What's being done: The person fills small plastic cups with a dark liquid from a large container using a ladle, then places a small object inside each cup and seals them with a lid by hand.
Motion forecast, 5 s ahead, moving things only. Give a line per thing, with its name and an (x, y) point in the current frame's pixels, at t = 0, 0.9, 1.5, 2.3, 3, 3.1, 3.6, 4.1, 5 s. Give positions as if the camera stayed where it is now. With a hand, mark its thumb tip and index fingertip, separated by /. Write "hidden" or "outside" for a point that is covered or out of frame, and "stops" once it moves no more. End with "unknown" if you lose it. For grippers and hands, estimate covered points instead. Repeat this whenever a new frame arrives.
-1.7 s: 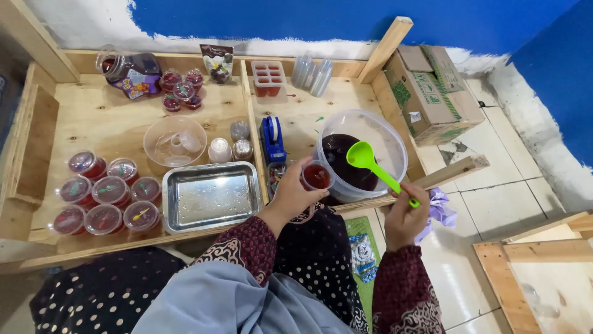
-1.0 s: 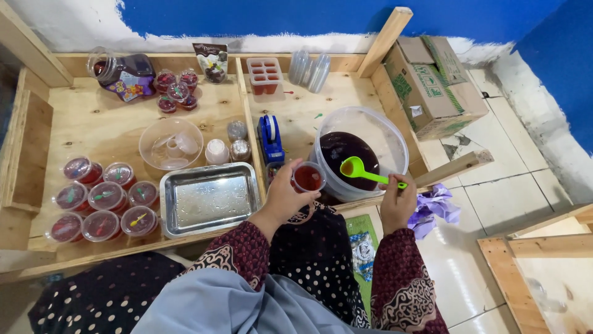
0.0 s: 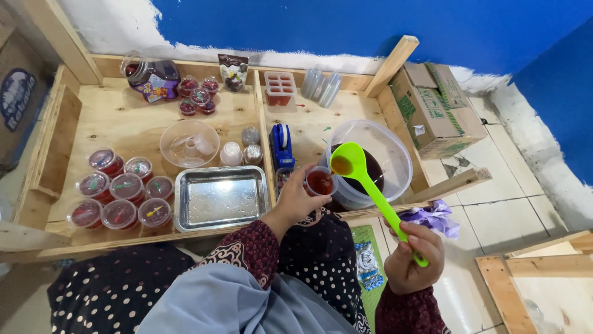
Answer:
green plastic ladle: (372, 190) (356, 191) (369, 182) (357, 154) stops
small clear plastic cup of red liquid: (320, 182) (315, 182) (307, 196) (252, 223) (226, 213) (224, 210) (222, 192) (222, 180) (224, 181)
left hand: (327, 201)/(314, 165) (323, 202)/(314, 165) (320, 212)/(302, 177) (266, 238)/(247, 204) (234, 226)/(217, 196) (234, 223)/(217, 195) (221, 201)/(211, 176) (220, 188)/(212, 164) (226, 188)/(217, 165)
right hand: (406, 243)/(413, 239) (384, 242)/(392, 240) (394, 189)/(395, 187) (299, 219)/(297, 217) (250, 200)/(246, 198) (250, 198)/(244, 195) (245, 181)/(240, 180) (244, 171)/(239, 171) (240, 175)/(236, 174)

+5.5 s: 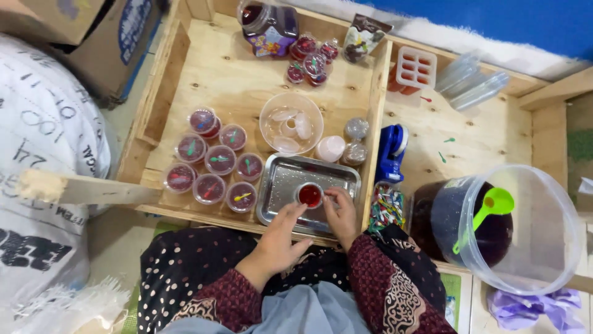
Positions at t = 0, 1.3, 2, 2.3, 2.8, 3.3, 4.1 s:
clear round plastic lid: hidden hidden (291, 172) (295, 173) (303, 189) (280, 179) (318, 227)
clear round plastic lid: hidden hidden (294, 170) (297, 171) (319, 184) (308, 148) hidden
left hand: (311, 242)/(305, 202) (298, 198)/(289, 173) (281, 184)/(279, 169) (291, 184)/(289, 179) (296, 191)/(297, 186) (288, 184)/(279, 167) (306, 234)/(310, 222)
right hand: (325, 198)/(324, 192) (310, 142)/(311, 140) (307, 172)/(307, 168) (305, 174)/(309, 167) (328, 189)/(332, 187) (310, 141)/(313, 139) (319, 241)/(333, 214)

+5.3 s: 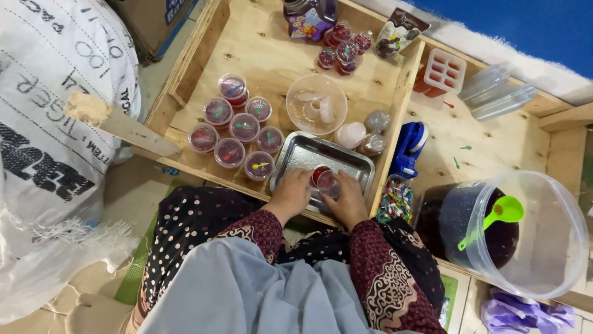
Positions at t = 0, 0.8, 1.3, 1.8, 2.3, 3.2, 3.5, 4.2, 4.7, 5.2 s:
right hand: (323, 197)/(333, 174) (319, 191)/(331, 163) (320, 193)/(330, 166) (320, 192)/(330, 167) (319, 189)/(324, 168) (316, 191)/(322, 170) (313, 197)/(319, 170) (311, 201)/(320, 169) (322, 190)/(334, 167) (322, 193)/(335, 171)

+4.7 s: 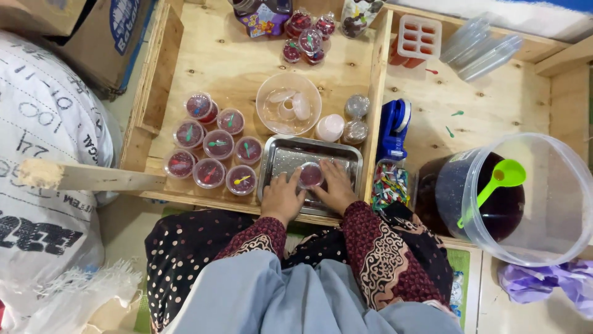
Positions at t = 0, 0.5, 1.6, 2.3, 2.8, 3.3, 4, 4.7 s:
left hand: (304, 192)/(299, 171) (305, 195)/(299, 175) (312, 191)/(309, 164) (305, 181)/(310, 164) (305, 183)/(306, 169) (316, 193)/(310, 173) stops
right hand: (312, 188)/(320, 161) (312, 191)/(321, 166) (319, 190)/(323, 169) (321, 190)/(323, 171) (323, 193)/(326, 174) (324, 198)/(325, 181) (325, 194)/(322, 181) (325, 191)/(322, 180)

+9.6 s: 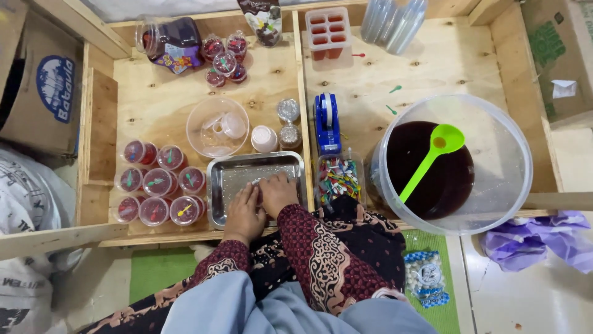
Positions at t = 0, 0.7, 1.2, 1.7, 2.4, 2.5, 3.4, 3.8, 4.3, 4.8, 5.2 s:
right hand: (264, 198)/(265, 187) (262, 198)/(264, 184) (264, 202)/(265, 180) (263, 205)/(259, 181) (271, 200)/(268, 178) (271, 201)/(269, 180) (273, 205)/(268, 181) (274, 205)/(268, 181) (274, 204)/(267, 180) (273, 203)/(276, 178) (274, 202)/(275, 180)

